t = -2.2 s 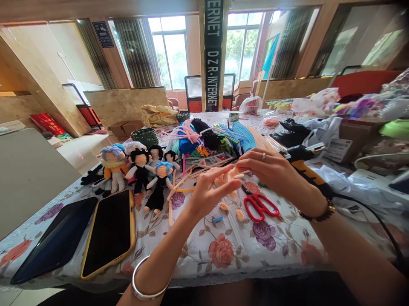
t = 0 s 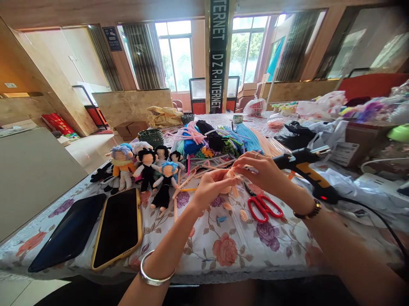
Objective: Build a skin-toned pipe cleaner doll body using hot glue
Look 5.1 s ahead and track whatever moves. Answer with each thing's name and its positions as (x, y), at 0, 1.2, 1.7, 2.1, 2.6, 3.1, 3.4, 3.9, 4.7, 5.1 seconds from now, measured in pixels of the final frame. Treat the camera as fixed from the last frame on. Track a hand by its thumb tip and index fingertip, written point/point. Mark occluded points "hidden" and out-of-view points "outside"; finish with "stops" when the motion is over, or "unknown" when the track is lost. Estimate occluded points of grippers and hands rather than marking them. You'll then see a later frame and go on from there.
skin-toned pipe cleaner doll body: (231, 179) (240, 177) (252, 186) (232, 175) (222, 168) (224, 168) (229, 170) (229, 166) (233, 170) (240, 175)
red-handled scissors: (259, 203) (259, 203) (259, 203) (259, 203) (260, 204) (261, 205) (269, 175) (270, 154) (256, 201) (256, 201)
left hand: (240, 179)/(239, 176) (246, 191)/(240, 161) (250, 201)/(242, 172) (241, 177)/(233, 169) (230, 167)/(222, 160) (231, 169)/(225, 161) (235, 172)/(230, 161) (231, 172)/(233, 162) (225, 171)/(233, 167) (236, 180)/(237, 175)
right hand: (237, 169)/(235, 170) (246, 160)/(247, 155) (253, 162)/(250, 154) (260, 149)/(253, 149) (260, 208)/(274, 209) (257, 202)/(273, 205) (259, 174)/(273, 184) (261, 156)/(264, 159) (251, 161)/(248, 170) (243, 163)/(242, 173)

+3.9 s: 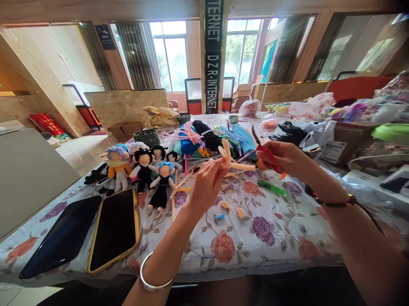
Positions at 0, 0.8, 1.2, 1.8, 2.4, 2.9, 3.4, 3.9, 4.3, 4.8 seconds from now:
skin-toned pipe cleaner doll body: (226, 165) (229, 169) (236, 174) (233, 170) (229, 167) (228, 171) (224, 170) (226, 169) (227, 171) (226, 179)
red-handled scissors: (264, 153) (252, 198) stops
left hand: (227, 171)/(229, 161) (222, 170)/(230, 166) (232, 179)/(234, 174) (234, 176)/(232, 173) (229, 171)/(229, 170) (233, 171)/(235, 175) (230, 165)/(229, 171) (229, 168)/(231, 169) (230, 171)/(229, 167) (224, 169)/(224, 170)
right hand: (256, 155)/(259, 158) (246, 160)/(244, 169) (239, 162)/(238, 172) (239, 169)/(237, 173) (234, 164)/(230, 165) (234, 165)/(231, 168) (231, 161)/(229, 166) (230, 164)/(227, 166) (231, 163)/(228, 165) (229, 166)/(223, 164)

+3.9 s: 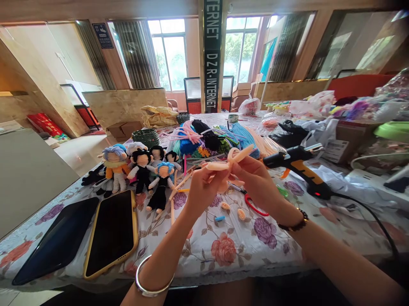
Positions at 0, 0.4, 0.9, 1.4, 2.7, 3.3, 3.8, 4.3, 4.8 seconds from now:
skin-toned pipe cleaner doll body: (227, 170) (227, 172) (227, 179) (227, 175) (225, 175) (224, 178) (227, 180) (230, 180) (221, 173)
left hand: (230, 169)/(232, 169) (231, 172)/(229, 167) (225, 170)/(224, 171) (224, 166)/(228, 167) (230, 166)/(226, 168) (230, 166)/(231, 171) (236, 174)/(233, 176) (233, 165)/(238, 177) (223, 165)/(226, 174)
right hand: (231, 164)/(227, 166) (232, 164)/(228, 165) (230, 167)/(223, 165) (229, 165)/(227, 165) (226, 168)/(225, 170) (234, 163)/(228, 157) (232, 171)/(229, 174) (235, 164)/(232, 170) (232, 170)/(232, 175)

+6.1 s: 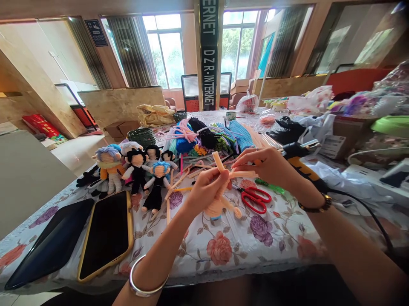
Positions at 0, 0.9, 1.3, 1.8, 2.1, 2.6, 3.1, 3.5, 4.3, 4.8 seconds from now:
skin-toned pipe cleaner doll body: (222, 184) (210, 177) (209, 172) (215, 184) (215, 184) (219, 173) (222, 175) (220, 176) (209, 176) (218, 184)
left hand: (233, 170)/(230, 186) (216, 161)/(218, 172) (215, 164)/(217, 174) (224, 167)/(225, 182) (220, 163)/(227, 174) (225, 176)/(226, 168) (232, 178)/(230, 180) (227, 176)/(226, 186) (218, 166)/(218, 176) (229, 173)/(226, 183)
right hand: (234, 169)/(232, 170) (225, 171)/(218, 171) (223, 173)/(218, 172) (229, 164)/(230, 166) (230, 165)/(228, 167) (235, 162)/(230, 167) (237, 162)/(232, 168) (234, 166)/(228, 172) (231, 162)/(235, 170) (224, 165)/(225, 174)

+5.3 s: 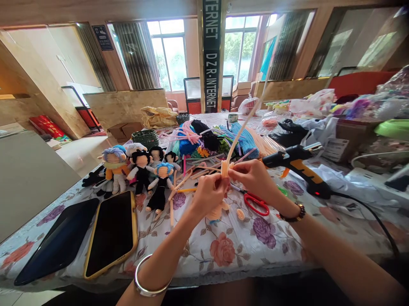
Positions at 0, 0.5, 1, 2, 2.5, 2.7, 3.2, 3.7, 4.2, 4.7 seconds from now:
skin-toned pipe cleaner doll body: (223, 181) (222, 184) (223, 186) (231, 182) (221, 179) (217, 178) (217, 179) (227, 180) (223, 179) (213, 177)
left hand: (231, 178)/(228, 190) (234, 174)/(230, 186) (230, 174)/(231, 184) (243, 187)/(238, 191) (234, 173)/(232, 180) (228, 169)/(229, 175) (229, 170)/(227, 177) (234, 183)/(226, 192) (235, 175)/(234, 179) (225, 167)/(224, 169)
right hand: (228, 171)/(231, 180) (227, 167)/(229, 175) (235, 166)/(237, 142) (240, 172)/(235, 175) (237, 170)/(233, 174) (234, 172)/(233, 179) (232, 172)/(230, 176) (233, 174)/(235, 177) (237, 170)/(234, 172) (232, 171)/(230, 173)

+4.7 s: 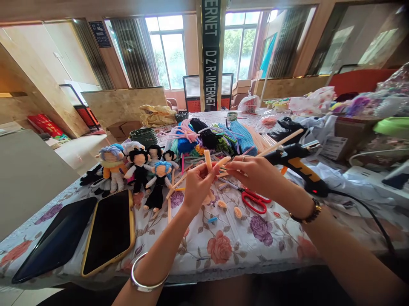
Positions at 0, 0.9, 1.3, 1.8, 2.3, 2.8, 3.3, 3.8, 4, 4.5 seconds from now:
skin-toned pipe cleaner doll body: (210, 176) (224, 178) (212, 175) (222, 175) (223, 178) (217, 156) (198, 157) (209, 158) (213, 159) (213, 158)
left hand: (222, 166)/(221, 168) (237, 181)/(231, 183) (227, 170)/(225, 177) (233, 176)/(234, 175) (224, 186)/(227, 180) (219, 168)/(224, 180) (200, 152)/(209, 157) (214, 160)/(217, 161) (217, 162)/(219, 164) (225, 170)/(222, 171)
right hand: (229, 170)/(227, 172) (233, 169)/(232, 172) (231, 173)/(223, 164) (235, 170)/(232, 172) (232, 174)/(228, 181) (242, 154)/(239, 155) (222, 177)/(217, 172) (227, 161)/(228, 166) (223, 172)/(226, 185) (222, 172)/(221, 177)

